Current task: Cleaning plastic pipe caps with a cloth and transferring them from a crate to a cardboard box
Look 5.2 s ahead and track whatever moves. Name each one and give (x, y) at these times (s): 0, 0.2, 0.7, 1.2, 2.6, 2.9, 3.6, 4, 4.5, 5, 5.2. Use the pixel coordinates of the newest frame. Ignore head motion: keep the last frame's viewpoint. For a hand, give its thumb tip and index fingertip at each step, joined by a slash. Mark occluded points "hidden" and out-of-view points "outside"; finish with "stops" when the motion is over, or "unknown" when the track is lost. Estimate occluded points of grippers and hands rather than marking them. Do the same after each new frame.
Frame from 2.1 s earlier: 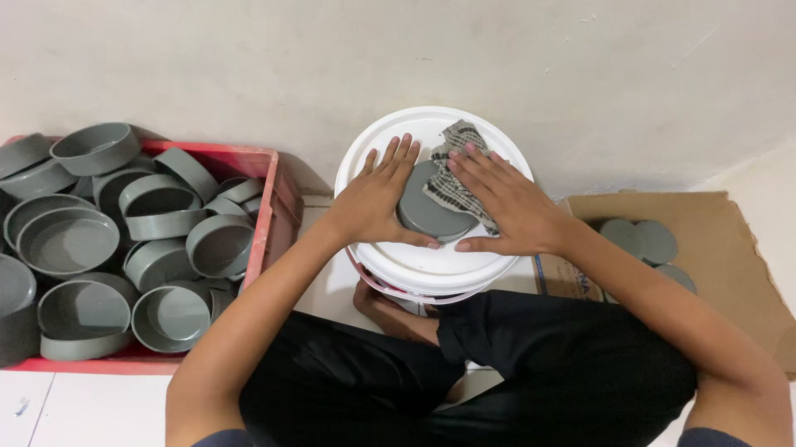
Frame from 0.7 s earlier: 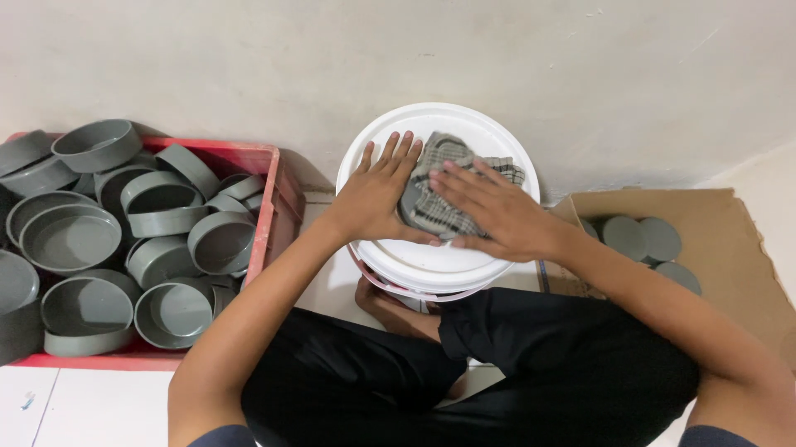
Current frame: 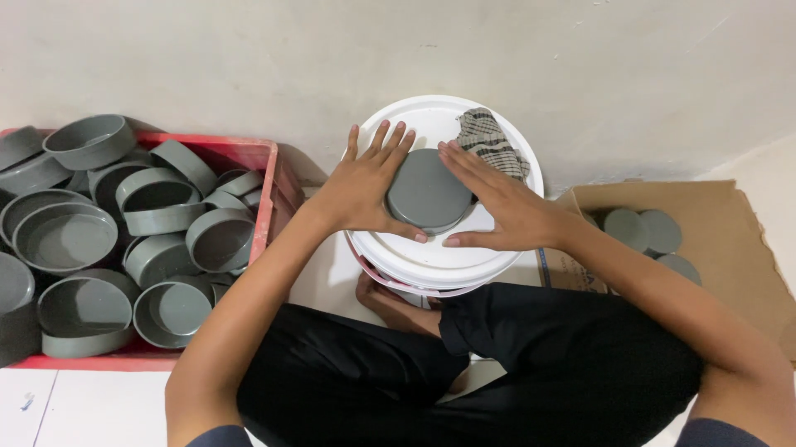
gray plastic pipe cap: (430, 190) (431, 190) (435, 178) (438, 187) (425, 190) (422, 191) (444, 190) stops
checkered cloth: (490, 147) (490, 147) (490, 147) (490, 147) (490, 147) (490, 153) (456, 184) (456, 186) (452, 192) (455, 212) (450, 201)
left hand: (427, 246)/(414, 135) (425, 247)/(410, 129) (413, 230)/(422, 122) (398, 234)/(429, 169) (407, 232)/(390, 165) (419, 246)/(397, 135) (442, 254)/(431, 143) (444, 252)/(430, 144) (435, 248)/(432, 146) stops
right hand: (447, 246)/(440, 159) (460, 233)/(462, 148) (461, 222)/(464, 135) (456, 236)/(464, 170) (447, 232)/(456, 165) (481, 204)/(472, 158) (437, 270)/(431, 230) (428, 272)/(441, 200) (427, 270)/(422, 204) (438, 283)/(433, 233) (431, 280)/(422, 204)

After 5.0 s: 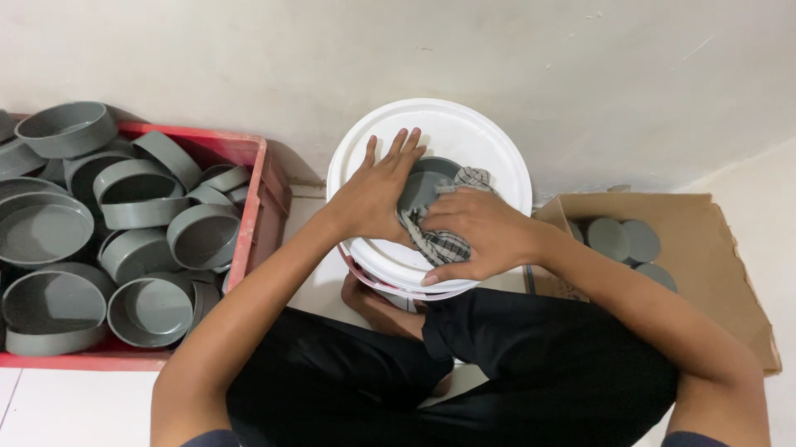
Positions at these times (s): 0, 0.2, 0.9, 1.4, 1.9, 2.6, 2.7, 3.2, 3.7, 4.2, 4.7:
gray plastic pipe cap: (437, 196) (438, 197) (433, 193) (429, 189) (430, 184) (426, 184) (426, 189) (426, 187) (426, 182) (426, 180) (430, 192)
checkered cloth: (448, 216) (442, 205) (462, 195) (459, 181) (458, 196) (455, 186) (458, 183) (450, 194) (449, 204) (457, 195) (460, 181)
left hand: (424, 250)/(423, 149) (421, 253)/(424, 151) (435, 249)/(420, 147) (425, 241)/(423, 138) (427, 236)/(419, 143) (427, 235)/(421, 140) (425, 240)/(425, 142) (428, 241)/(421, 142) (413, 230)/(412, 137) (410, 221)/(416, 133) (425, 240)/(424, 149)
right hand: (427, 286)/(423, 236) (420, 283)/(413, 207) (465, 239)/(440, 214) (475, 212)/(451, 181) (465, 234)/(433, 203) (480, 209)/(452, 179) (481, 206)/(454, 176) (472, 223)/(440, 195) (456, 246)/(426, 220) (465, 236)/(434, 207) (476, 195)/(453, 165)

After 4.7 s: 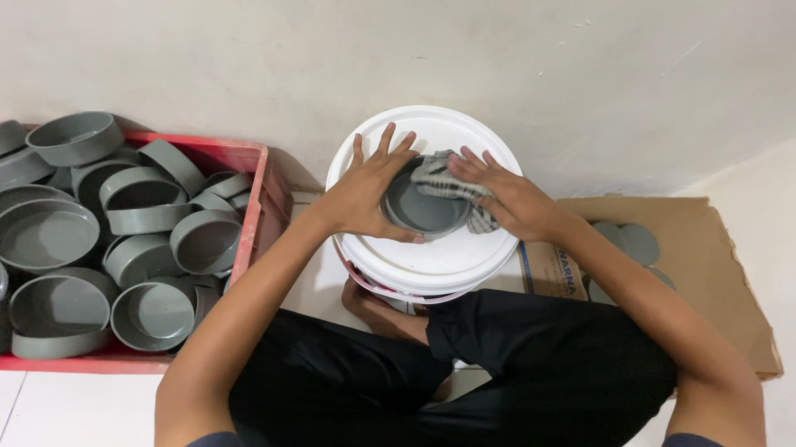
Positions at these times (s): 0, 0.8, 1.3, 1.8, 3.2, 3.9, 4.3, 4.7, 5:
gray plastic pipe cap: (425, 196) (427, 201) (432, 194) (437, 184) (423, 194) stops
checkered cloth: (455, 185) (487, 153) (491, 152) (491, 152) (491, 152) (447, 190) (437, 204) (438, 192) (435, 192)
left hand: (421, 243)/(420, 155) (419, 252)/(417, 144) (407, 243)/(418, 147) (402, 244)/(433, 158) (404, 242)/(393, 163) (431, 251)/(415, 158) (419, 251)/(412, 150) (426, 248)/(415, 145) (427, 250)/(420, 148)
right hand: (470, 199)/(448, 170) (457, 199)/(454, 140) (453, 243)/(445, 149) (458, 234)/(460, 143) (451, 237)/(451, 161) (440, 232)/(439, 199) (428, 235)/(405, 207) (429, 232)/(419, 176) (441, 220)/(418, 198)

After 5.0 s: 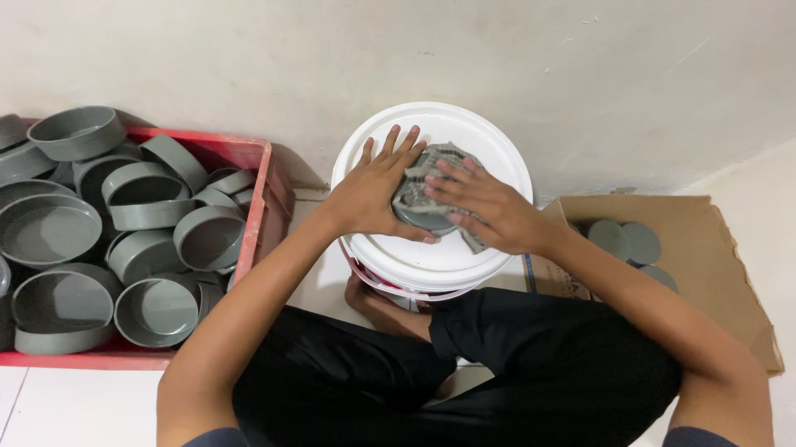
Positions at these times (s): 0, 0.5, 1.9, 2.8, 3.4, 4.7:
checkered cloth: (443, 189) (450, 196) (454, 182) (457, 189) (457, 175) (458, 173)
left hand: (433, 247)/(426, 145) (417, 236)/(419, 144) (431, 252)/(424, 148) stops
right hand: (447, 217)/(425, 195) (436, 237)/(411, 215) (450, 205)/(430, 181) (430, 222)/(413, 194) (447, 208)/(429, 177) (455, 209)/(439, 179)

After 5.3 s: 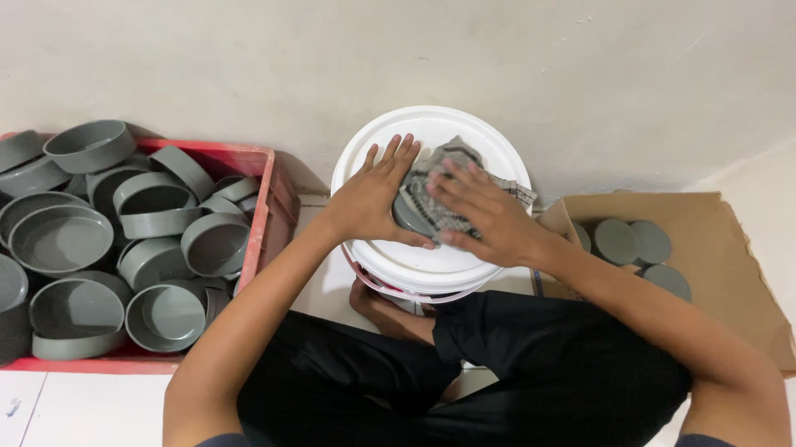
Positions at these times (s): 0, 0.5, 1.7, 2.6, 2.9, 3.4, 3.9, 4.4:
checkered cloth: (456, 190) (459, 186) (459, 176) (457, 192) (466, 168) (456, 189) (453, 197) (458, 194)
left hand: (430, 254)/(419, 147) (430, 253)/(419, 146) (432, 253)/(418, 148) (424, 250)/(420, 145) (434, 251)/(420, 144) (430, 253)/(420, 147) (420, 235)/(417, 144) (431, 245)/(418, 144)
right hand: (437, 236)/(425, 191) (442, 246)/(434, 179) (453, 214)/(432, 185) (441, 235)/(414, 212) (466, 194)/(449, 166) (439, 245)/(423, 193) (429, 260)/(406, 221) (423, 270)/(406, 202)

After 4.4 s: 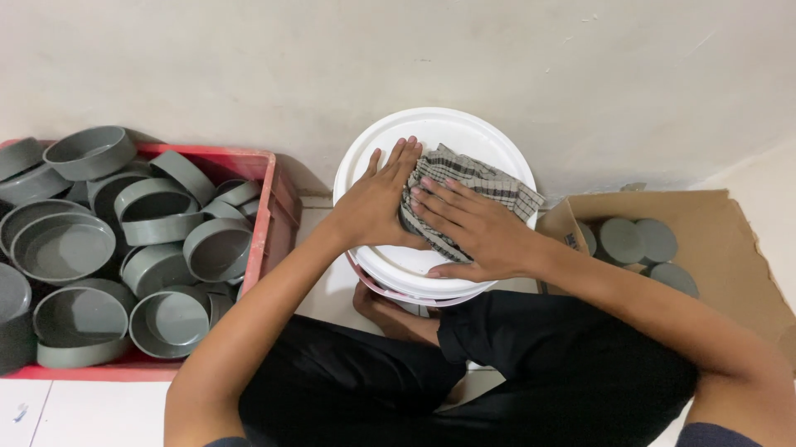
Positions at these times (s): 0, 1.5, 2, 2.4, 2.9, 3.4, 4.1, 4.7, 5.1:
checkered cloth: (463, 199) (457, 197) (461, 201) (458, 179) (453, 183) (459, 194) (463, 187) stops
right hand: (427, 276)/(410, 208) (447, 240)/(422, 212) (430, 257)/(405, 225) (462, 206)/(441, 180) (458, 216)/(436, 192) (447, 241)/(422, 217) (449, 239)/(431, 206) (444, 229)/(430, 210) (439, 231)/(426, 203)

